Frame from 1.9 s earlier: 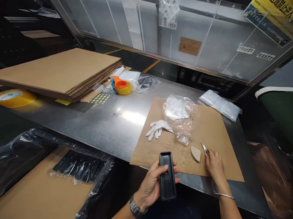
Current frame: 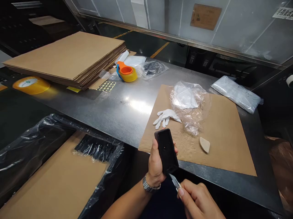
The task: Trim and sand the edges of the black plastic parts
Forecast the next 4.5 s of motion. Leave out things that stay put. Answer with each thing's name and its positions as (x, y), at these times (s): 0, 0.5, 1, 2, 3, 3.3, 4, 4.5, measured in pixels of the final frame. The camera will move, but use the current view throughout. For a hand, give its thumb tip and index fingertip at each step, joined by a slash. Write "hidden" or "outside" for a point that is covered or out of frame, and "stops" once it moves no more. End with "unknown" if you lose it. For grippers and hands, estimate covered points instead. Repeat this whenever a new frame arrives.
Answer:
black plastic shell: (166, 151) (165, 151) (162, 151) (155, 151) (165, 152) (164, 153) stops
utility knife: (181, 192) (180, 191) (179, 191) (176, 184) (191, 174) (188, 181) stops
left hand: (156, 138)/(169, 134) (154, 140)/(169, 139) (150, 142)/(160, 132) (137, 152)/(144, 134) (156, 138)/(171, 142) (155, 138)/(170, 141) (155, 140)/(164, 133) (154, 141)/(163, 133)
right hand: (175, 191)/(183, 207) (174, 187)/(180, 205) (174, 185)/(176, 202) (183, 186)/(177, 177) (195, 181)/(189, 167) (188, 185)/(186, 170) stops

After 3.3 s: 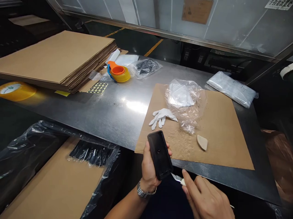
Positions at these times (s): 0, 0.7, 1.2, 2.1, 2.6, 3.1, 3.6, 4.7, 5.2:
black plastic shell: (160, 155) (161, 157) (160, 157) (164, 157) (165, 155) (163, 153) (173, 165) (179, 186) (178, 179)
utility knife: (184, 183) (185, 182) (184, 183) (186, 181) (184, 177) (201, 193) (221, 148) stops
left hand: (150, 140)/(165, 142) (150, 142)/(159, 134) (148, 144)/(158, 134) (156, 140)/(171, 146) (156, 142)/(167, 139) (155, 138)/(170, 141) (172, 147)/(183, 156) (181, 159)/(192, 186) (179, 156)/(190, 177)
right hand: (186, 186)/(183, 171) (188, 185)/(184, 172) (187, 187)/(183, 173) (190, 182)/(191, 189) (186, 178)/(188, 187) (192, 168)/(187, 182) (202, 155)/(200, 147) (188, 159)/(183, 159) (190, 160)/(186, 151)

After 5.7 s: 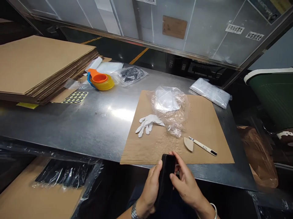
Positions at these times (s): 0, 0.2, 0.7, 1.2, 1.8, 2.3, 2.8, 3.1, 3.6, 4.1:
black plastic shell: (166, 181) (167, 182) (165, 183) (159, 172) (157, 166) (159, 146) stops
left hand: (163, 160)/(171, 166) (164, 161)/(173, 168) (165, 160)/(175, 176) (158, 156)/(167, 161) (155, 149)/(166, 158) (159, 138)/(157, 133) (157, 138)/(155, 130) (157, 136)/(154, 130) (157, 129)/(155, 124) (171, 112)/(171, 108)

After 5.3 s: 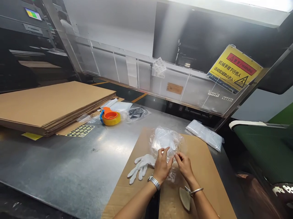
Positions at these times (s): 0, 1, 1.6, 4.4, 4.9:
black plastic shell: (154, 206) (151, 204) outside hidden hidden
small clear plastic bag: (171, 154) (157, 176) (163, 200) hidden hidden
left hand: (171, 156)/(170, 149) (152, 173)/(157, 169) (159, 198)/(164, 197) unknown
right hand: (174, 155)/(174, 154) (160, 195)/(162, 196) outside outside outside

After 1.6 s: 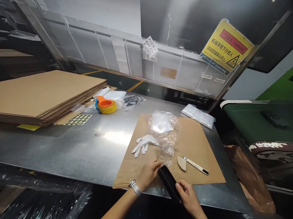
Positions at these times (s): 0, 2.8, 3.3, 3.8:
black plastic shell: hidden (262, 119) (261, 118) (162, 168)
right hand: (176, 183)/(174, 192) outside (281, 116)/(281, 114) (173, 181)/(175, 160)

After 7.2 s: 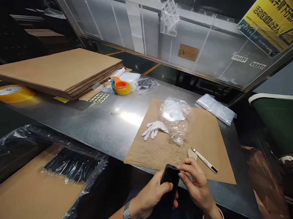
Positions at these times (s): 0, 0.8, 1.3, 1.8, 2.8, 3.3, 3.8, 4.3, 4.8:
black plastic shell: (168, 189) (168, 194) (159, 164) (151, 159) (148, 159) (147, 159) (146, 161) (146, 160) (137, 162)
utility knife: (205, 160) (205, 160) (204, 157) (170, 200) (163, 200) (163, 201) (163, 201) (161, 202) (159, 197)
left hand: (174, 184)/(176, 177) (174, 193)/(178, 181) (153, 150)/(166, 158) (141, 147)/(156, 146) (137, 149)/(149, 141) (135, 150)/(143, 141) (136, 151)/(144, 141) (134, 153)/(143, 142) (120, 159)/(127, 143)
right hand: (182, 174)/(178, 169) (180, 175)/(179, 178) (203, 156)/(204, 158) (165, 192)/(166, 210) (156, 188)/(161, 207) (155, 188)/(159, 207) (155, 191)/(160, 208) (153, 191)/(157, 208) (162, 195)/(158, 184)

